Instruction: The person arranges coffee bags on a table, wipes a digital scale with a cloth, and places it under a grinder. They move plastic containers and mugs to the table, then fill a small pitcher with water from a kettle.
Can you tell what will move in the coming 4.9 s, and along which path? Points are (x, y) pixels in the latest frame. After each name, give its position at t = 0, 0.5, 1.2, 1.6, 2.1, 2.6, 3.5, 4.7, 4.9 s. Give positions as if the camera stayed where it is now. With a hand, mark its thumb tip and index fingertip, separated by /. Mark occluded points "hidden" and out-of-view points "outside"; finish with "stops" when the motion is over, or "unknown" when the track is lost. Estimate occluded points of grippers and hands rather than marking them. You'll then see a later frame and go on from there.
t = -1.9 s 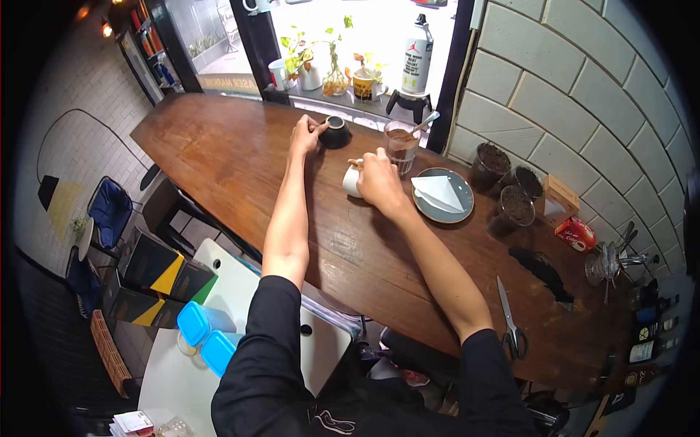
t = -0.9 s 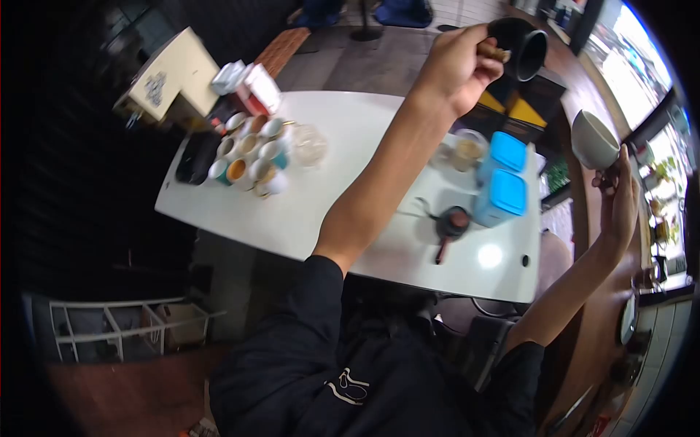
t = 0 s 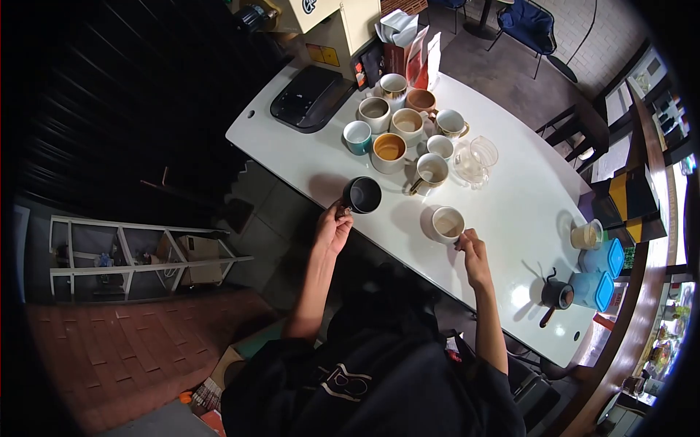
black mug: (362, 196) (355, 180) (356, 171) (357, 170) (358, 170) (352, 168) stops
white mug with wooden handle: (446, 224) (397, 217) (390, 194) (392, 187) (395, 184) (405, 190) stops
small black gooseneck pitcher: (556, 295) (556, 295) (556, 295) (556, 295) (556, 295) (556, 295) (556, 292) (555, 300) (555, 316)
black pitcher lid with wooden knob: (565, 296) (565, 296) (565, 296) (565, 296) (565, 296) (565, 296) (566, 295) (566, 333) (566, 333)
left hand: (337, 199)/(345, 193) (330, 183)/(334, 180) (340, 184)/(342, 184) (342, 186)/(346, 185) (344, 184)/(349, 185) (426, 165)/(430, 169) (547, 308)/(544, 310) (547, 309)/(542, 316) (545, 318)/(539, 328)
right hand: (463, 232)/(458, 247) (411, 231)/(407, 238) (400, 208)/(403, 213) (402, 203)/(404, 207) (403, 199)/(408, 204) (468, 227)/(466, 229) (563, 296)/(574, 297) (559, 341)/(561, 342) (544, 330)/(534, 328)

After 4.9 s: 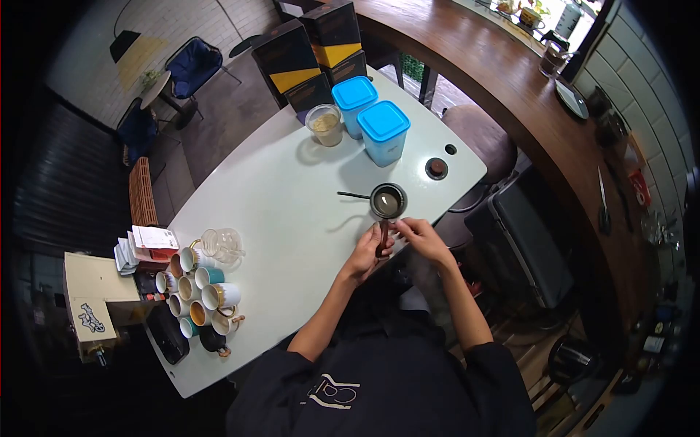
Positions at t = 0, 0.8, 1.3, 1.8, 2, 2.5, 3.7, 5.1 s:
small black gooseneck pitcher: (387, 201) (507, 330) (526, 379) (539, 385) (545, 377) (552, 364) (559, 342) (563, 316)
black smartphone: hidden hidden (633, 331) (633, 331) (633, 331) (633, 331) (636, 328) (650, 293)
left hand: (378, 221)/(393, 227) (489, 330)/(482, 333) (513, 378)/(506, 380) (528, 385)/(523, 384) (534, 379)/(528, 379) (541, 366)/(535, 366) (548, 346)/(543, 348) (552, 320)/(547, 323)
right hand: (396, 221)/(394, 229) (491, 326)/(476, 325) (524, 401)/(521, 400) (550, 391)/(550, 392) (569, 375)/(572, 380) (567, 374)/(570, 374) (629, 327)/(636, 330) (645, 298)/(652, 302)

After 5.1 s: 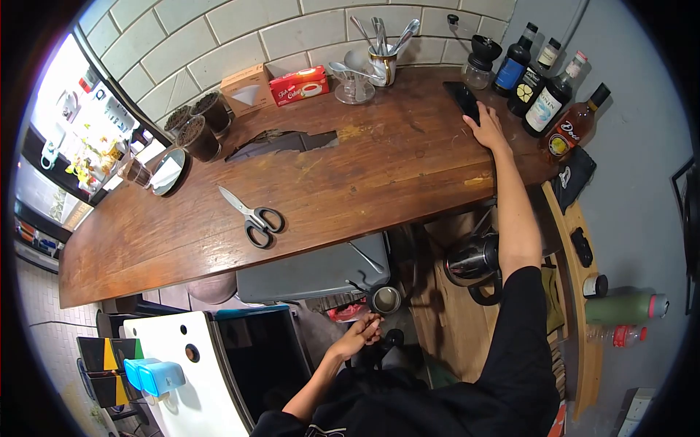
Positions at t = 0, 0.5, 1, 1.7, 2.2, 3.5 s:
small black gooseneck pitcher: (385, 299) (397, 305) (404, 315) (404, 318) (408, 319) (418, 326)
black charging cable: hidden (494, 167) (522, 161) (531, 157) (524, 161) (522, 156)
left hand: (378, 319)/(384, 318) (391, 324)/(394, 324) (396, 334)/(401, 334) (398, 335)/(401, 336) (402, 336)/(405, 337) (411, 344)/(413, 344)
right hand: (465, 113)/(479, 99) (496, 205)/(499, 212) (496, 173)/(496, 182) (539, 184)/(548, 180) (528, 197)/(534, 204) (514, 210)/(520, 207)

